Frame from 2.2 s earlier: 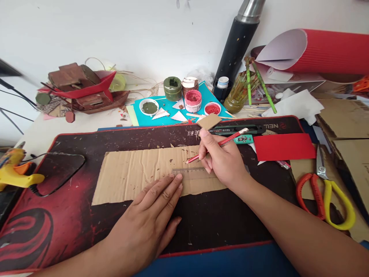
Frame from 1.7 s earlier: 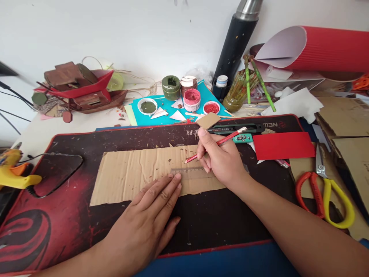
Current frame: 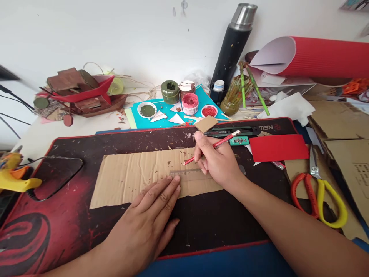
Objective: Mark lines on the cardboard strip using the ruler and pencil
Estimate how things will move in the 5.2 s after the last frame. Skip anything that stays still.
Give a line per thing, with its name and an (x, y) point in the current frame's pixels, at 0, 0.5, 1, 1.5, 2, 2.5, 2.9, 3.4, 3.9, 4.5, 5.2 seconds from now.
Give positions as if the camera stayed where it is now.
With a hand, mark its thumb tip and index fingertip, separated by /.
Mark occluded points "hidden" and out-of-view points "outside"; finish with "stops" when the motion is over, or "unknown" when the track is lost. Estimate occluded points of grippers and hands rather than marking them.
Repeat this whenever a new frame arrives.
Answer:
clear plastic ruler: (207, 174) (207, 174) (207, 174) (207, 174) (208, 174) (208, 182) stops
right hand: (195, 128)/(196, 161) (196, 129)/(197, 161) (195, 129)/(196, 161) (194, 129)/(197, 160) (195, 127)/(202, 161) stops

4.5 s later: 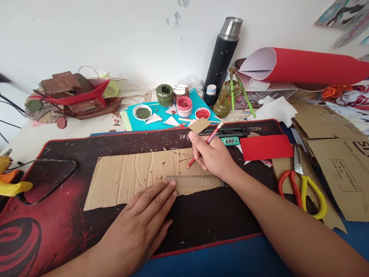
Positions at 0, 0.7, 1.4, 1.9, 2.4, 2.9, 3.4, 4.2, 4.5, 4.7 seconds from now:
red pencil: (205, 145) (206, 145) (205, 145) (208, 142) (214, 138) stops
clear plastic ruler: (201, 181) (201, 181) (202, 181) (202, 182) (205, 201) (205, 205) (208, 207) (212, 211) stops
left hand: (167, 214)/(179, 192) (167, 216)/(179, 193) (166, 215)/(179, 193) (167, 215)/(180, 194) (166, 218)/(180, 203) (164, 222)/(181, 207) (163, 232)/(176, 232) (162, 219)/(164, 224) (161, 220)/(166, 221) (161, 218)/(168, 218)
right hand: (186, 129)/(197, 160) (187, 129)/(197, 160) (186, 130)/(198, 160) (192, 125)/(199, 153) (204, 118)/(203, 146) (203, 120)/(197, 144) (203, 122)/(196, 142) (203, 126)/(198, 143) stops

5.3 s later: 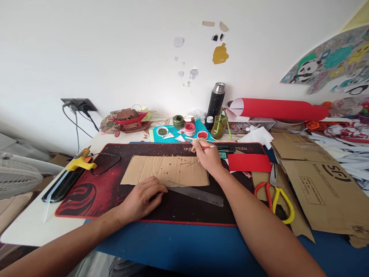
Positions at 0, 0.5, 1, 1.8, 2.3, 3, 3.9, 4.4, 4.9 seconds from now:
clear plastic ruler: (195, 194) (196, 193) (194, 187) (188, 177) (181, 180) stops
left hand: (162, 190)/(167, 192) (172, 194)/(182, 186) (168, 187)/(180, 180) (165, 178)/(173, 175) (157, 180)/(165, 177) (127, 155)/(130, 172) (136, 158)/(134, 159) (129, 155)/(128, 163) (127, 154)/(124, 166)
right hand: (193, 139)/(193, 152) (194, 137)/(194, 150) (193, 138)/(193, 151) (193, 138)/(193, 151) (189, 141)/(190, 154) (186, 142)/(188, 155) stops

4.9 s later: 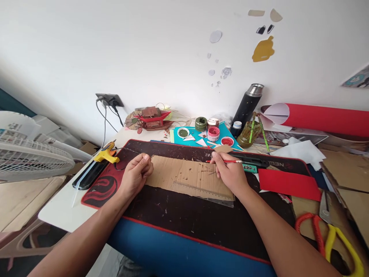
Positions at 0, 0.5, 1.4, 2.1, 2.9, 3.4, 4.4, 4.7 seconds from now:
red pencil: (225, 162) (227, 160) (221, 165) (215, 169) stops
left hand: (150, 155)/(146, 166) (197, 158)/(201, 155) (203, 160)/(207, 158) (207, 163)/(205, 161) (204, 159)/(199, 163) (151, 133)/(147, 140) (159, 139)/(154, 140) (158, 135)/(152, 138)
right hand: (213, 151)/(211, 165) (214, 150)/(210, 160) (208, 157)/(207, 160) (209, 162)/(210, 169) (207, 161)/(204, 165) stops

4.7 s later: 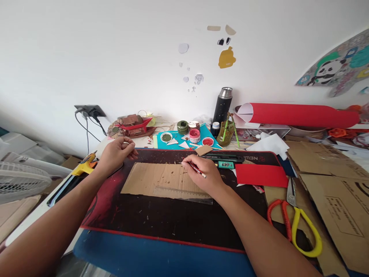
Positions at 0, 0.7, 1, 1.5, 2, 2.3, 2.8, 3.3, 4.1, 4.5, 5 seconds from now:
red pencil: (197, 168) (197, 168) (198, 168) (202, 159) (201, 157) (198, 159) (199, 158) (205, 156) (207, 155) (206, 155) (198, 163)
clear plastic ruler: (183, 194) (183, 194) (183, 194) (183, 194) (183, 194) (183, 194) (181, 191) (181, 189) (175, 182) (172, 168) (173, 170)
long brown cardboard strip: (168, 180) (168, 180) (168, 180) (168, 180) (168, 180) (168, 180) (166, 180) (165, 181) (155, 186) (151, 177) (157, 178)
left hand: (138, 142)/(133, 146) (142, 148)/(142, 147) (139, 147)/(136, 152) (160, 181)/(165, 160) (162, 196)/(169, 162) (161, 194)/(168, 163) (160, 198)/(169, 164) (162, 192)/(168, 163) (156, 170)/(156, 164) (152, 162)/(152, 162) (153, 162)/(155, 162)
right hand: (185, 163)/(183, 166) (185, 163)/(184, 165) (185, 162)/(185, 166) (189, 154)/(191, 161) (191, 147)/(194, 163) (188, 148)/(193, 168) (189, 148)/(193, 167) (195, 146)/(196, 161) (199, 143)/(198, 159) (199, 144)/(196, 157) (186, 157)/(187, 164)

